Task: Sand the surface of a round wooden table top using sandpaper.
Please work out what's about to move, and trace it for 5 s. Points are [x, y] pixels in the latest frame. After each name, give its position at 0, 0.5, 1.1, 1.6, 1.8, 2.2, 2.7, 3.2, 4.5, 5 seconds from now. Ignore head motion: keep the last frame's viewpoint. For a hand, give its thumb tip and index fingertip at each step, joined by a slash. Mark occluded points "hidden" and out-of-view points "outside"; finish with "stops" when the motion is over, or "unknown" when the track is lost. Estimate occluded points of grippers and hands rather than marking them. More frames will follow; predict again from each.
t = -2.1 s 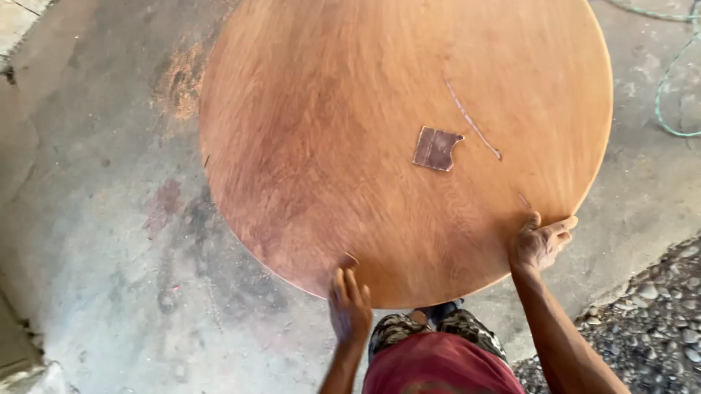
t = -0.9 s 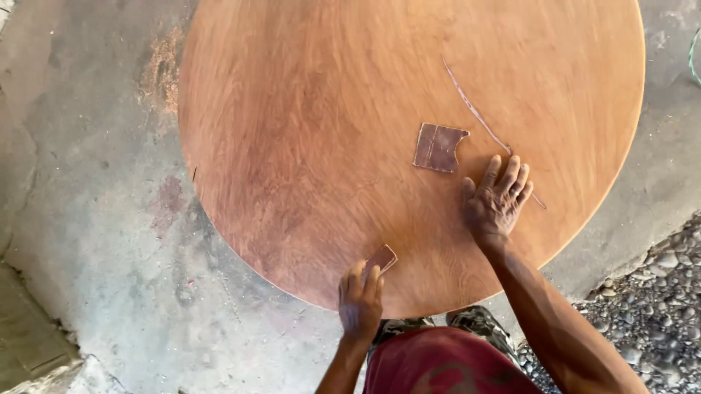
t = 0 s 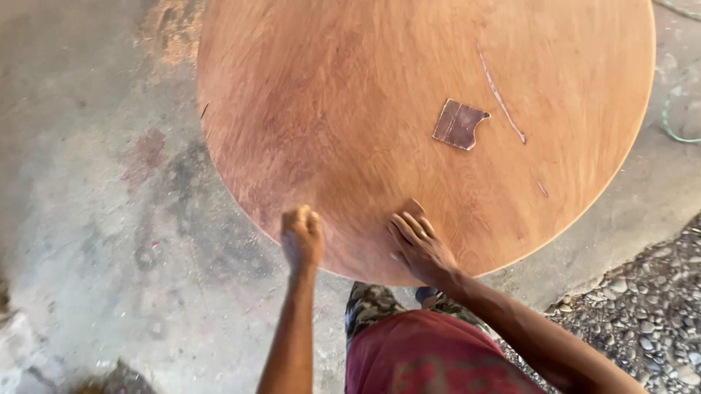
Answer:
small folded reddish-brown sandpaper: [406, 214] [393, 164] [374, 141] [396, 169] [400, 178] [401, 177] [402, 228] [420, 242] [409, 235] [408, 235]
left hand: [313, 215]/[308, 211] [282, 161]/[266, 168] [280, 155]/[254, 148] [282, 157]/[256, 149] stops
right hand: [391, 258]/[390, 228] [378, 189]/[381, 168] [364, 169]/[365, 148] [376, 197]/[376, 172] [387, 212]/[384, 184] [376, 203]/[383, 175] [394, 263]/[404, 235] [425, 243]/[448, 224] [411, 238]/[426, 234] [410, 242]/[429, 242]

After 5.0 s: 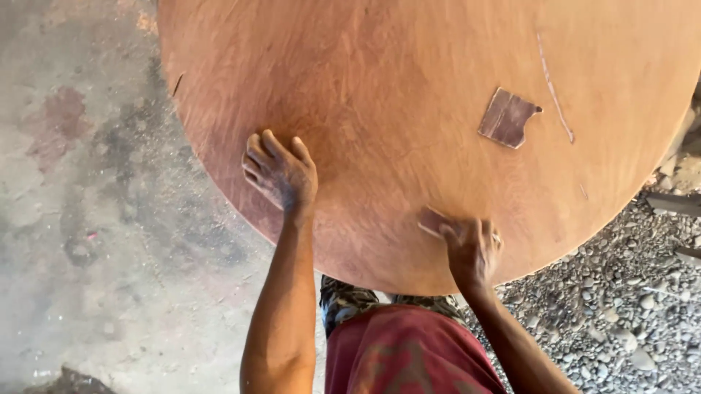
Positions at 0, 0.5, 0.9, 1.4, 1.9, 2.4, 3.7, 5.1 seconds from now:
small folded reddish-brown sandpaper: [439, 224] [449, 226] [439, 202] [424, 173] [415, 159] [412, 157] [408, 176] hidden
right hand: [442, 232]/[462, 231] [448, 232]/[466, 238] [441, 212]/[461, 218] [430, 183]/[446, 186] [422, 172]/[441, 176] [418, 169]/[435, 173] [416, 179]/[425, 185] [370, 81]/[390, 94]

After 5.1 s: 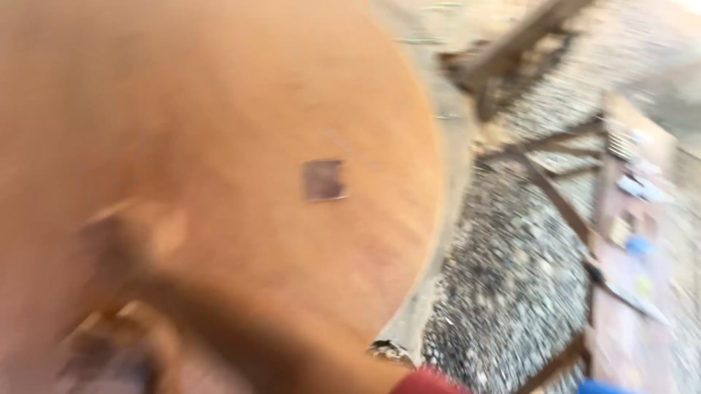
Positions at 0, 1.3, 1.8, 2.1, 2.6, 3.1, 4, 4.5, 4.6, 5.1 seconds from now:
small folded reddish-brown sandpaper: hidden [388, 281] [358, 252] [297, 217] [342, 246] [368, 268] [258, 211] [307, 273] [253, 243] [313, 293]
left hand: [186, 259]/[156, 264] [186, 267]/[155, 276] [183, 272]/[152, 281] [185, 268]/[158, 277] [191, 272]/[161, 281] [194, 272]/[163, 280] [186, 274]/[156, 283] [181, 274]/[150, 283] stops
right hand: [220, 190]/[247, 188] [390, 288]/[406, 287] [362, 258]/[381, 254] [300, 221]/[317, 219] [348, 250]/[365, 247] [366, 271]/[384, 266] [266, 216]/[282, 209] [315, 276]/[328, 268] [263, 247]/[281, 240] [319, 291]/[337, 282]

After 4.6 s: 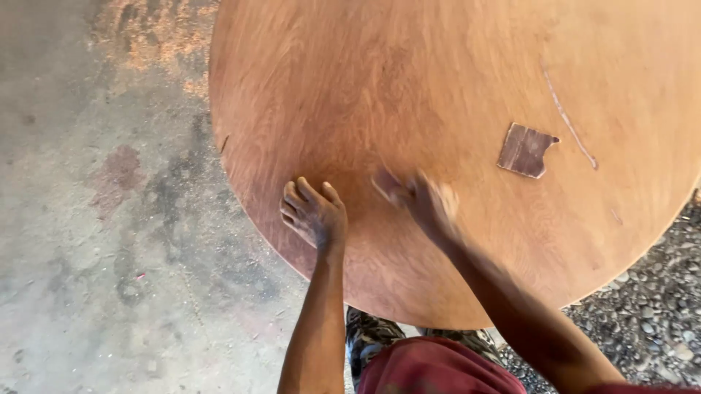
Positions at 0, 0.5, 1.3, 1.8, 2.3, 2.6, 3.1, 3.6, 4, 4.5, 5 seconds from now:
small folded reddish-brown sandpaper: [389, 185] [419, 256] [353, 176] [439, 253] [452, 250] [396, 184] [379, 166] [410, 246] [362, 130] [417, 218] [432, 238]
left hand: [322, 183]/[300, 179] [323, 184]/[297, 178] [318, 181]/[295, 179] [323, 180]/[298, 176] [324, 182]/[299, 178] [322, 185]/[299, 181] [397, 180]/[388, 169] [431, 264]/[419, 245] [409, 142]/[371, 125] [455, 232]/[424, 214] [470, 243]/[440, 232]
right hand: [396, 192]/[414, 194] [428, 257]/[447, 259] [360, 183]/[374, 179] [440, 259]/[457, 258] [453, 256]/[465, 254] [399, 190]/[413, 195] [421, 211]/[429, 209] [522, 188]/[554, 177] [523, 190]/[555, 177] [517, 186]/[546, 164] [511, 188]/[541, 163]

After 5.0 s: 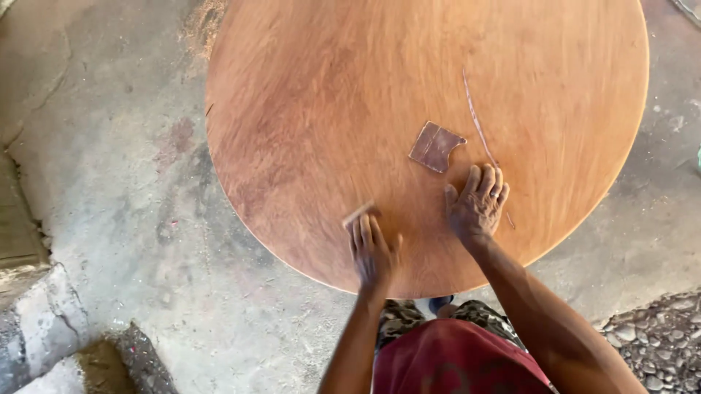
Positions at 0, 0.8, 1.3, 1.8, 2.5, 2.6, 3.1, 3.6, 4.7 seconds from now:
small folded reddish-brown sandpaper: [361, 220] [364, 227] [361, 225] [362, 218] [353, 178] [363, 217] [362, 223] [352, 199] [332, 161]
left hand: [400, 234]/[369, 216] [403, 241]/[372, 224] [404, 236]/[369, 219] [407, 229]/[370, 210] [395, 188]/[359, 174] [411, 231]/[372, 211] [412, 241]/[370, 219] [390, 206]/[353, 185] [371, 165]/[338, 155]
right hand: [449, 187]/[477, 165] [446, 186]/[473, 163] [444, 182]/[471, 161] [443, 185]/[468, 162] [444, 182]/[469, 159] [443, 181]/[469, 159] [441, 184]/[466, 160] [437, 174]/[461, 149] [445, 184]/[469, 161]

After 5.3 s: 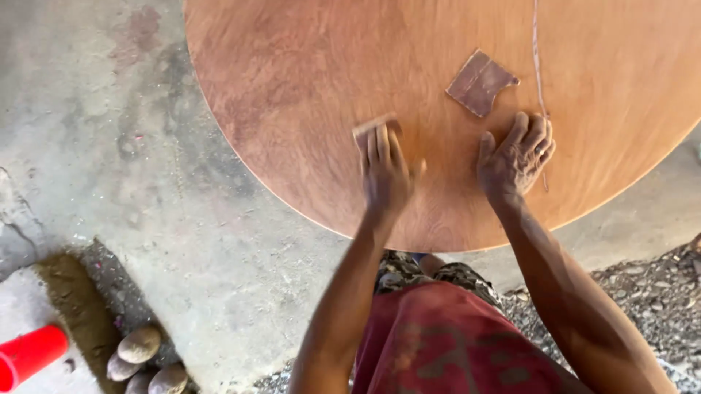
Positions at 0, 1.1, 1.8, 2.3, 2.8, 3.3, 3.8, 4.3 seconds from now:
small folded reddish-brown sandpaper: [377, 134] [378, 164] [378, 124] [375, 126] [371, 135] [368, 131] [378, 161] [379, 177]
left hand: [425, 162]/[388, 130] [422, 190]/[390, 161] [423, 144]/[390, 116] [424, 145]/[386, 119] [422, 155]/[383, 128] [417, 151]/[379, 127] [421, 182]/[391, 154] [422, 201]/[391, 172]

